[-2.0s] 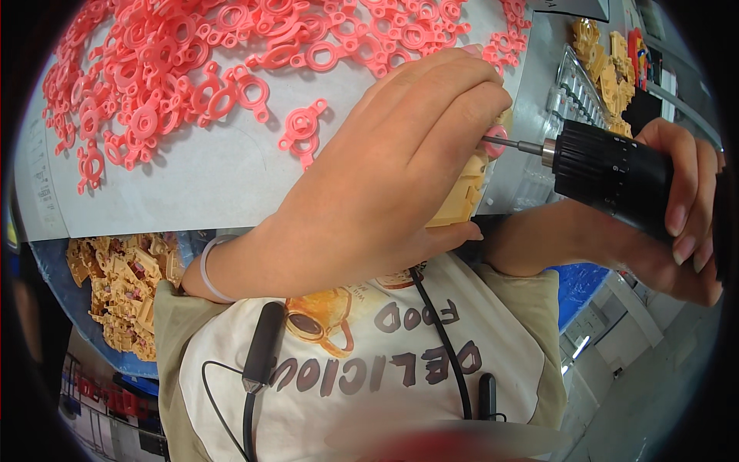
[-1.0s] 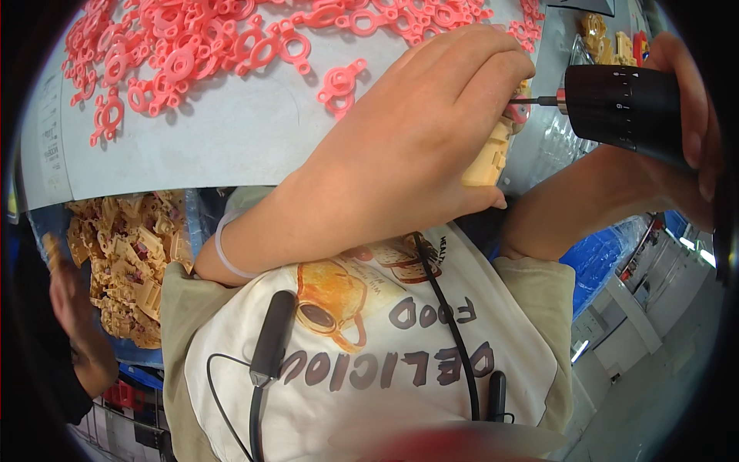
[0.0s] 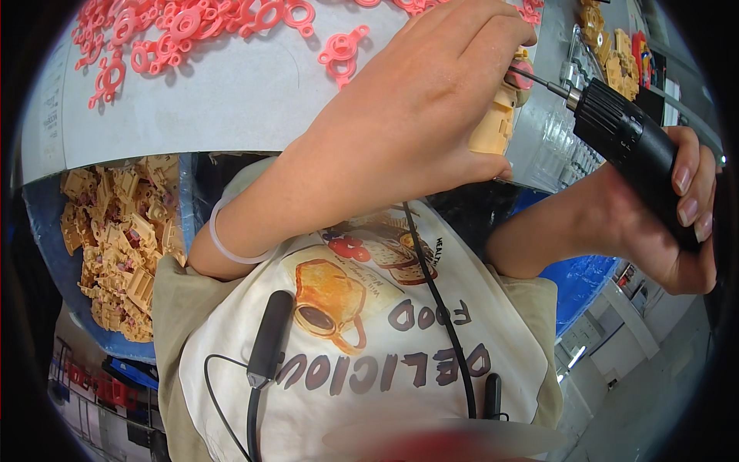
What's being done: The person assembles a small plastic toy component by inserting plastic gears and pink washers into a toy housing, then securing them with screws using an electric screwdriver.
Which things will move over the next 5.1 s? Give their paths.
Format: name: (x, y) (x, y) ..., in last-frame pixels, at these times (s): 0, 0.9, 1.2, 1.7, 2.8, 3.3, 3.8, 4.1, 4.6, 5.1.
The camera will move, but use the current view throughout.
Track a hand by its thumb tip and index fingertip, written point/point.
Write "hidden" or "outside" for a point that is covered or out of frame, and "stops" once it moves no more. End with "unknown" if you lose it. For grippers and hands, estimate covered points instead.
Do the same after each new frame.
black electric screwdriver: (641, 150) (646, 199) (642, 209) (634, 205) (623, 265) (618, 239) (618, 240) (618, 213) (625, 183) (568, 99)
yellow toy housing with pink washer: (500, 110) (490, 95) (494, 89) (483, 120) (423, 163) (416, 247) (474, 77) (480, 47) (481, 76) (469, 76)
left hand: (488, 147)/(529, 44) (457, 126)/(535, 35) (466, 122)/(545, 23) (443, 205)/outside (431, 131)/(440, 152) (404, 289)/(432, 214) (439, 122)/(530, 20) (451, 101)/outside (452, 125)/(525, 37) (442, 126)/(508, 33)

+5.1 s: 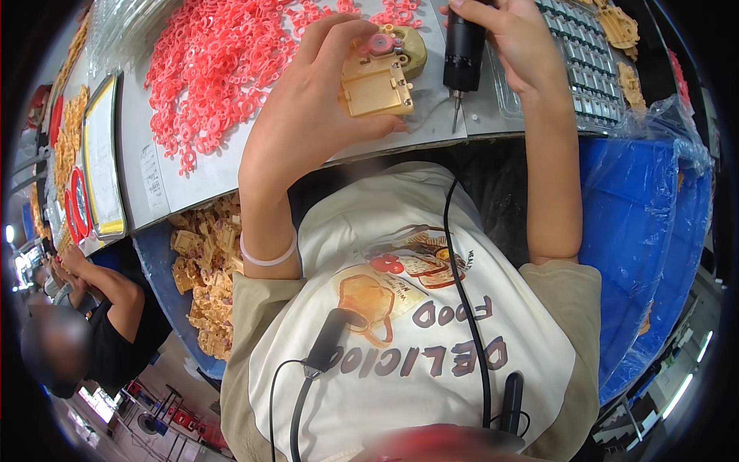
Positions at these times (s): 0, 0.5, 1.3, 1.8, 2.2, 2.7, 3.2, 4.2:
black electric screwdriver: (466, 29) (447, 36) (445, 55) stops
crumpled grey wiping cloth: (425, 105) (425, 105) (425, 105) (425, 105) (430, 114) (480, 177) (507, 161) (455, 116)
left hand: (389, 120)/(374, 28) (400, 132)/(370, 35) (405, 119)/(368, 30) (390, 153)/(384, 121) (406, 160)/(421, 129) (439, 190)/(458, 175) (468, 197)/(475, 174) (396, 174)/(409, 156)
right hand: outside (442, 8)/outside (444, 66)/(450, 50) (504, 93)/(495, 67) (447, 45)/(449, 16) (474, 101)/(471, 77) (504, 173)/(508, 155) (448, 124)/(464, 121)

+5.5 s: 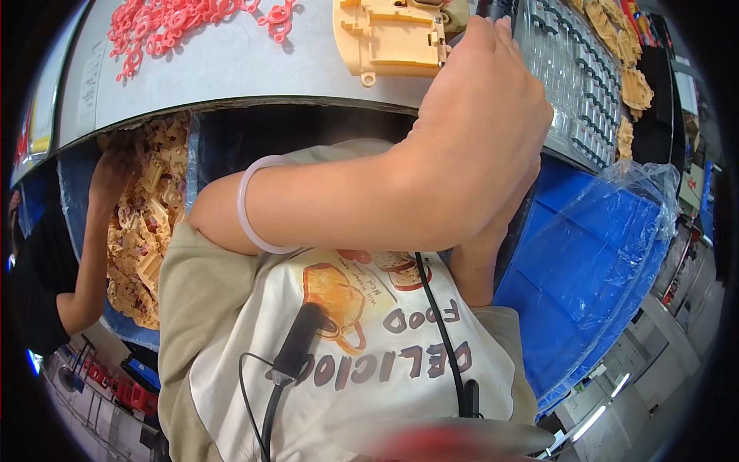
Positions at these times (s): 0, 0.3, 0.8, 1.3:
crumpled grey wiping cloth: hidden hidden (503, 154) (558, 41)
left hand: (491, 109)/(501, 69) (487, 99)/(499, 66) (460, 43)/outside (291, 12)/outside
right hand: (432, 133)/(456, 123) (416, 146)/(436, 142) (505, 140)/(510, 142) (567, 23)/(581, 23)

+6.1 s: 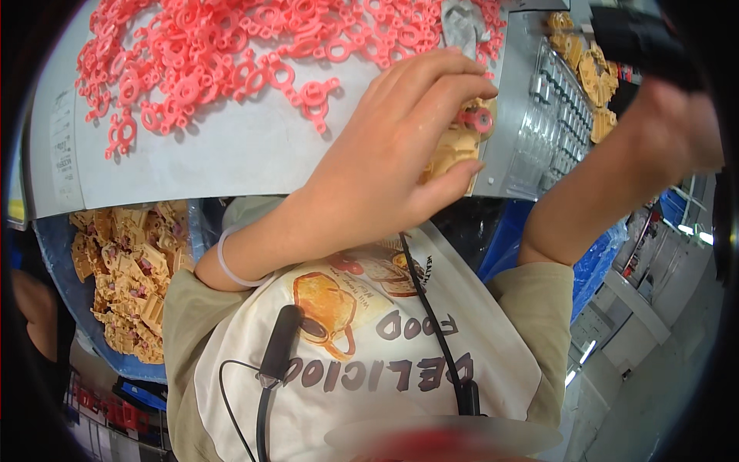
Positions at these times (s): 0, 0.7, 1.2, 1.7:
black electric screwdriver: hidden hidden (615, 154) (619, 191)
yellow toy housing with pink washer: (460, 136) (457, 139) (455, 138) (458, 111)
left hand: (455, 159)/(489, 91) (459, 137)/(481, 90) (456, 134)/(475, 86) (464, 132)/(482, 88)

